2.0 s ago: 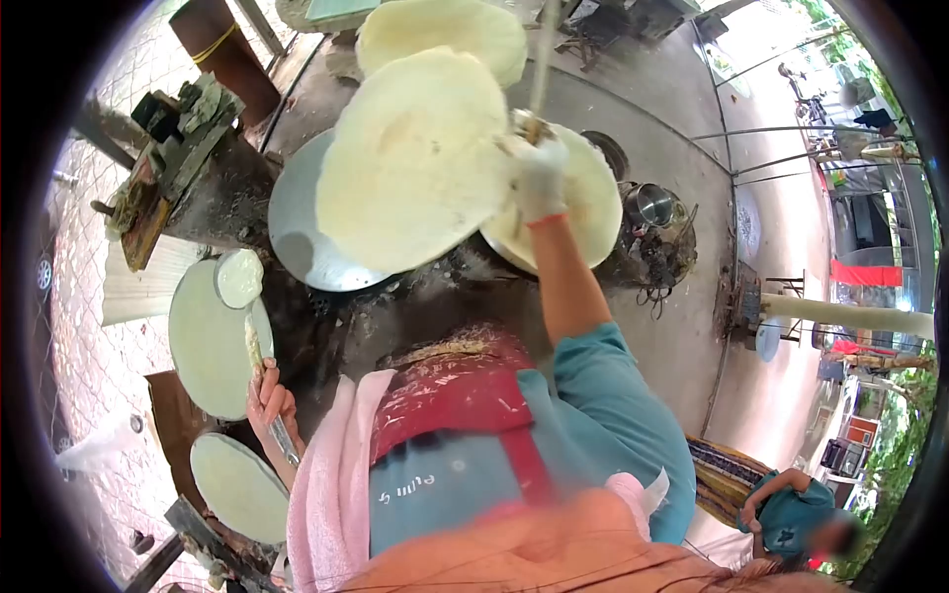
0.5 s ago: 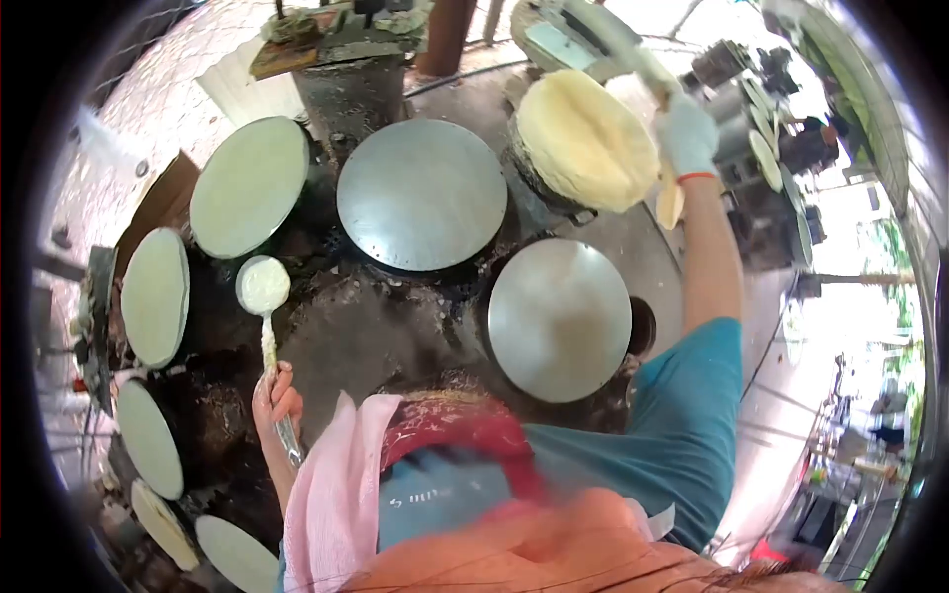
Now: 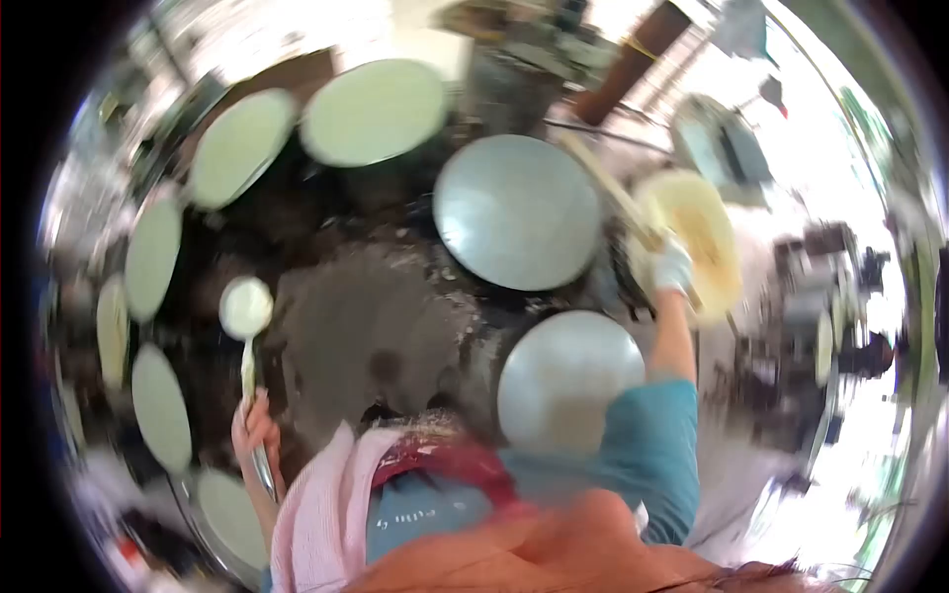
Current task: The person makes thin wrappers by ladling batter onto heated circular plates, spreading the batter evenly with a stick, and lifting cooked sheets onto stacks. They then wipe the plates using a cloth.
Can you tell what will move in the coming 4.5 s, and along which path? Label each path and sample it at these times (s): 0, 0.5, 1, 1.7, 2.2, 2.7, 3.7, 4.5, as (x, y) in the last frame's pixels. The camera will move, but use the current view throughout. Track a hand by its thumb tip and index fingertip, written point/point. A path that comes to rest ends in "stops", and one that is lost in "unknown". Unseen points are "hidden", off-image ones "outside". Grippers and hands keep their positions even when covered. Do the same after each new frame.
metal ladle: (248, 371) (211, 537) (225, 515) (260, 574) (189, 586) (226, 478) (598, 399) (549, 316)
long wooden spreading stick: (620, 200) (289, 318) (241, 444) (281, 538) (215, 433) (393, 420) (591, 459) (599, 432)
left hand: (245, 398)/(254, 401) (221, 540)/(225, 537) (235, 522)/(242, 526) (259, 573)/(257, 572) (190, 585)/(193, 580) (225, 486)/(240, 499) (583, 408)/(577, 398) (510, 340)/(522, 333)
right hand: (657, 242)/(663, 238) (354, 386)/(349, 364) (280, 469)/(274, 450) (323, 539)/(319, 530) (292, 480)/(284, 461) (413, 498)/(418, 485) (533, 475)/(542, 477) (557, 462)/(557, 455)

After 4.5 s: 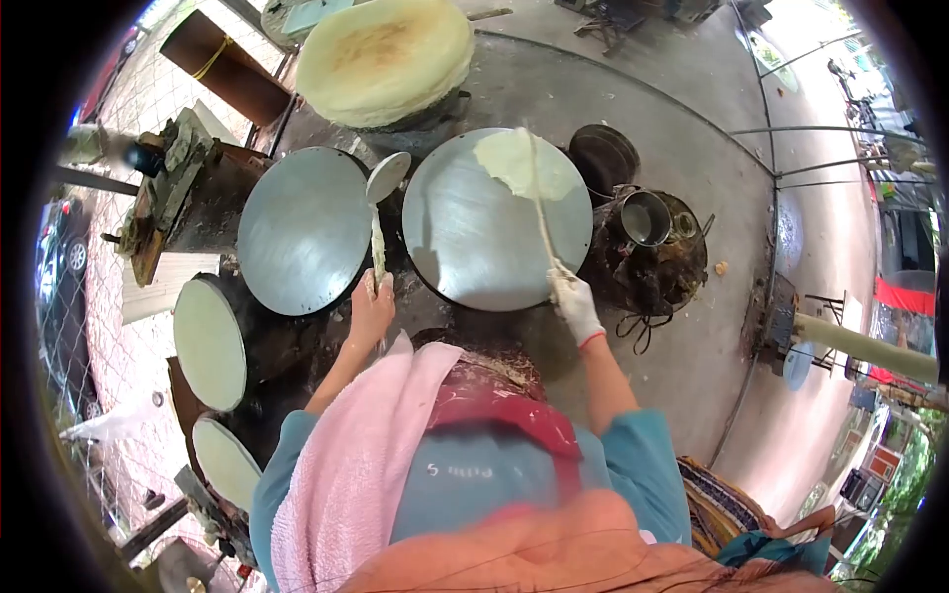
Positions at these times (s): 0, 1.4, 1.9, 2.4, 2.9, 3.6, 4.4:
metal ladle: (377, 245) (380, 300) (372, 301) (405, 279) (398, 314) (317, 371) (398, 368)
long wooden spreading stick: (540, 212) (541, 195) (514, 198) (489, 222) (519, 271) (468, 279) (521, 283)
left hand: (390, 291)/(386, 277) (401, 318)/(402, 330) (391, 317)/(386, 328) (406, 312)/(395, 312) (402, 349)/(397, 344) (335, 391)/(341, 394) (419, 388)/(424, 390)
right hand: (553, 274)/(549, 267) (587, 219)/(579, 210) (573, 212)/(564, 205) (568, 240)/(557, 234) (517, 317)/(505, 327) (491, 336)/(501, 339) (579, 326)/(580, 319)

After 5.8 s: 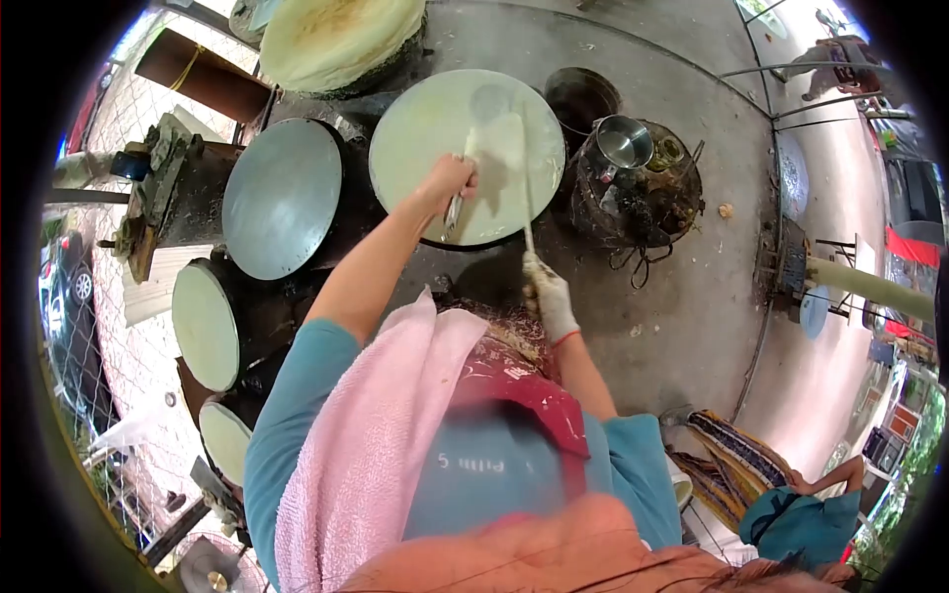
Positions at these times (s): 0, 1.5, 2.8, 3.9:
metal ladle: (469, 151) (240, 195) (216, 318) (216, 319)
long wooden spreading stick: (526, 200) (291, 175) (260, 192) (256, 201)
left hand: (475, 164)/(474, 172) (249, 206)/(250, 212) (229, 325)/(234, 331) (227, 324)/(230, 334)
right hand: (532, 264)/(525, 267) (313, 222)/(325, 208) (292, 205)/(301, 203) (291, 168)/(294, 170)

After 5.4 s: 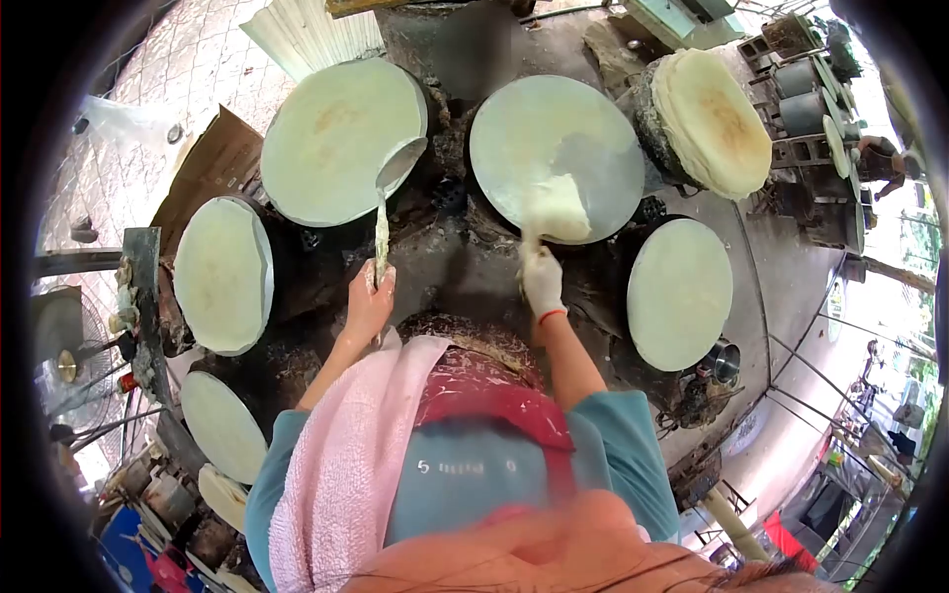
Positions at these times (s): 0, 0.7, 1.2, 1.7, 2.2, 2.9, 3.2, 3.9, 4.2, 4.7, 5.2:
metal ladle: (381, 237) (455, 275) (463, 264) (510, 244) (500, 270) (558, 156) (535, 210) (403, 213) (226, 271) (196, 404) (211, 475)
long wooden spreading stick: (531, 208) (617, 177) (624, 124) (618, 200) (635, 198) (609, 243) (610, 217) (574, 222) (415, 102) (230, 53) (72, 268)
thin round wrapper: (342, 141) (342, 141) (342, 141) (342, 141) (342, 141) (342, 141) (342, 141) (342, 141) (342, 141) (290, 151) (137, 279)
left hand: (391, 271)/(390, 278) (472, 302)/(471, 309) (481, 300)/(480, 303) (522, 279)/(518, 287) (516, 299)/(513, 309) (560, 171)/(557, 179) (545, 218)/(546, 225) (384, 240)/(415, 241) (226, 292)/(242, 290) (206, 420)/(209, 407) (220, 484)/(220, 476)
right hand: (527, 249)/(524, 257) (619, 237)/(620, 238) (643, 158)/(661, 149) (624, 265)/(618, 259) (639, 255)/(632, 261) (602, 287)/(597, 281) (599, 274)/(593, 268) (585, 273)/(579, 269) (426, 166)/(437, 156) (286, 125)/(292, 96) (85, 293)/(80, 270)

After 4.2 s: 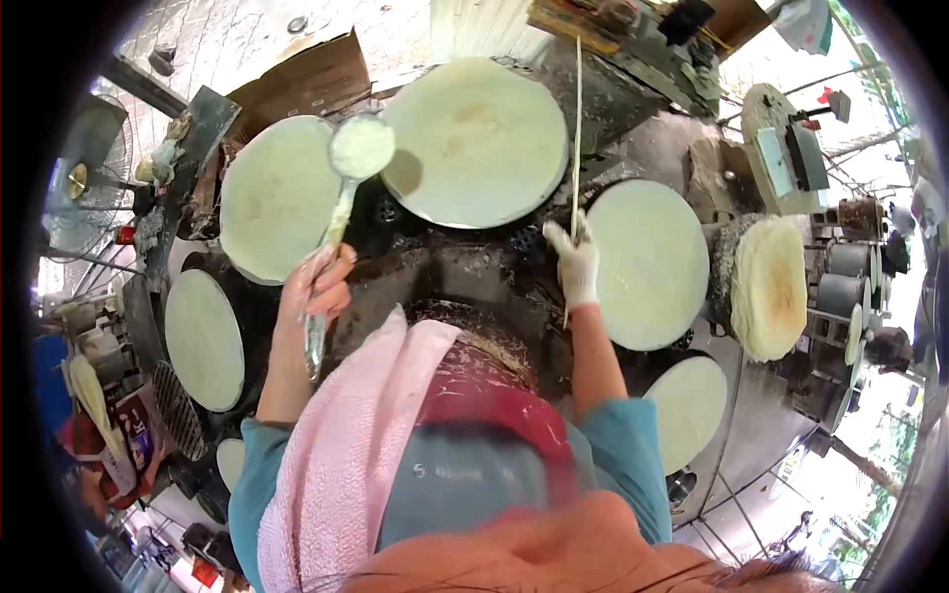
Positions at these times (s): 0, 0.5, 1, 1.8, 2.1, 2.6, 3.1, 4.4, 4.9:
metal ladle: (338, 222) (214, 329) (185, 398) (178, 426) (202, 464) (240, 526) (278, 570) (344, 573) (343, 552)
long wooden spreading stick: (577, 163) outside (149, 92) (224, 145) (184, 283) (125, 207) (108, 434) (173, 459) (279, 508)
thin round wrapper: (474, 142) (434, 128) (216, 150) (268, 202) (268, 194) (212, 186) (137, 374) (178, 412) (178, 412)
left hand: (325, 244)/(348, 254) (218, 352)/(229, 342) (190, 411)/(196, 404) (184, 438)/(188, 429) (212, 478)/(212, 466) (248, 538)/(246, 527) (288, 578)/(285, 566) (349, 572)/(353, 570) (351, 553)/(357, 552)
right hand: (556, 227)/(565, 221) (462, 109)/(483, 84) (148, 132)/(156, 101) (272, 202)/(279, 167) (225, 282)/(219, 251) (173, 188)/(167, 175) (109, 406)/(104, 395) (190, 464)/(189, 456) (317, 519)/(302, 506)

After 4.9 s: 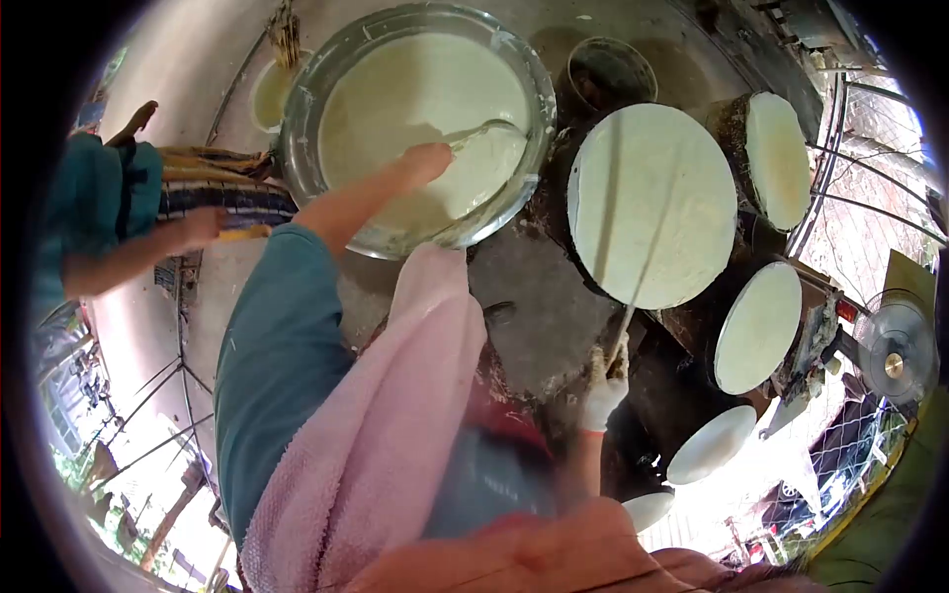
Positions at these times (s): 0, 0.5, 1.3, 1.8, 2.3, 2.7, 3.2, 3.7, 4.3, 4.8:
metal ladle: (460, 142) (439, 278) (351, 238) (396, 268) (731, 476) (735, 507) (739, 458) (757, 460) (766, 454) (754, 446)
long wooden spreading stick: (647, 267) (482, 314) outside outside (704, 482) (684, 514) (702, 481) (723, 477) (714, 470) (722, 464)
left hand: (451, 162)/(441, 162) (438, 276)/(446, 294) (356, 225)/(377, 241) (398, 263)/(437, 286) (729, 473)/(718, 481) (730, 507)/(722, 509) (727, 461)/(733, 452) (748, 462)/(753, 455) (752, 461)/(752, 454) (739, 454)/(735, 454)
right hand: (596, 353)/(621, 339) (492, 392)/(492, 383) outside outside (643, 503)/(658, 502) (649, 517)/(651, 515) (678, 481)/(675, 478) (697, 488)/(694, 482) (688, 485)/(685, 479) (690, 494)/(690, 487)

